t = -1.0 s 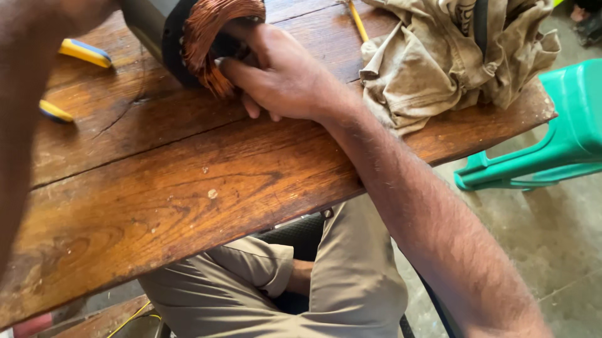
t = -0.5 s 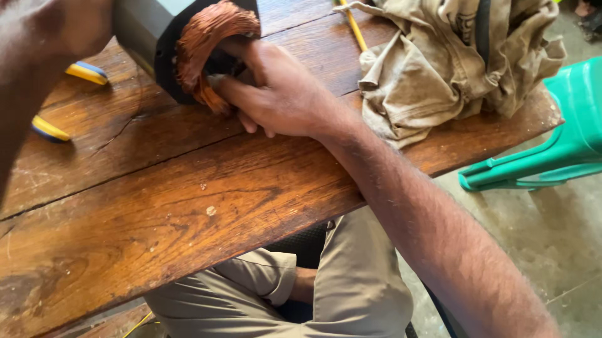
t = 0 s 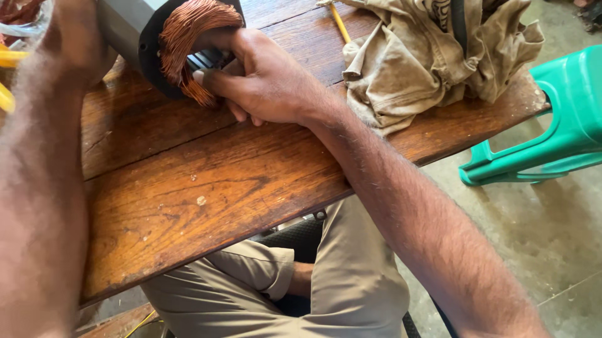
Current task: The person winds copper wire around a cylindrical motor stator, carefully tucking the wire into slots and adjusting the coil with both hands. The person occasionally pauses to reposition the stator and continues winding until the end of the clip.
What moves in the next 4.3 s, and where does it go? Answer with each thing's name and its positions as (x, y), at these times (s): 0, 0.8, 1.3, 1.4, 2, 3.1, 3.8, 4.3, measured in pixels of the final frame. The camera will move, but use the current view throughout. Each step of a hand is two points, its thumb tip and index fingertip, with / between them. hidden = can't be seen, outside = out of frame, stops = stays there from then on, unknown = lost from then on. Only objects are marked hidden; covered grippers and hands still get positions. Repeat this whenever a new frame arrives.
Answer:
grey motor stator with copper windings: (171, 39) (182, 28) (182, 22) (182, 21) (179, 19) (177, 24) (181, 28) (182, 23)
left hand: outside/(99, 3) outside outside/(118, 26) outside/(119, 25) outside outside outside/(127, 4) outside
right hand: (200, 77)/(194, 64) (225, 90)/(222, 87) (206, 111)/(218, 90) (206, 107)/(218, 91) (186, 93)/(180, 49) (210, 61)/(203, 82) (198, 51)/(202, 77) (192, 96)/(195, 78)

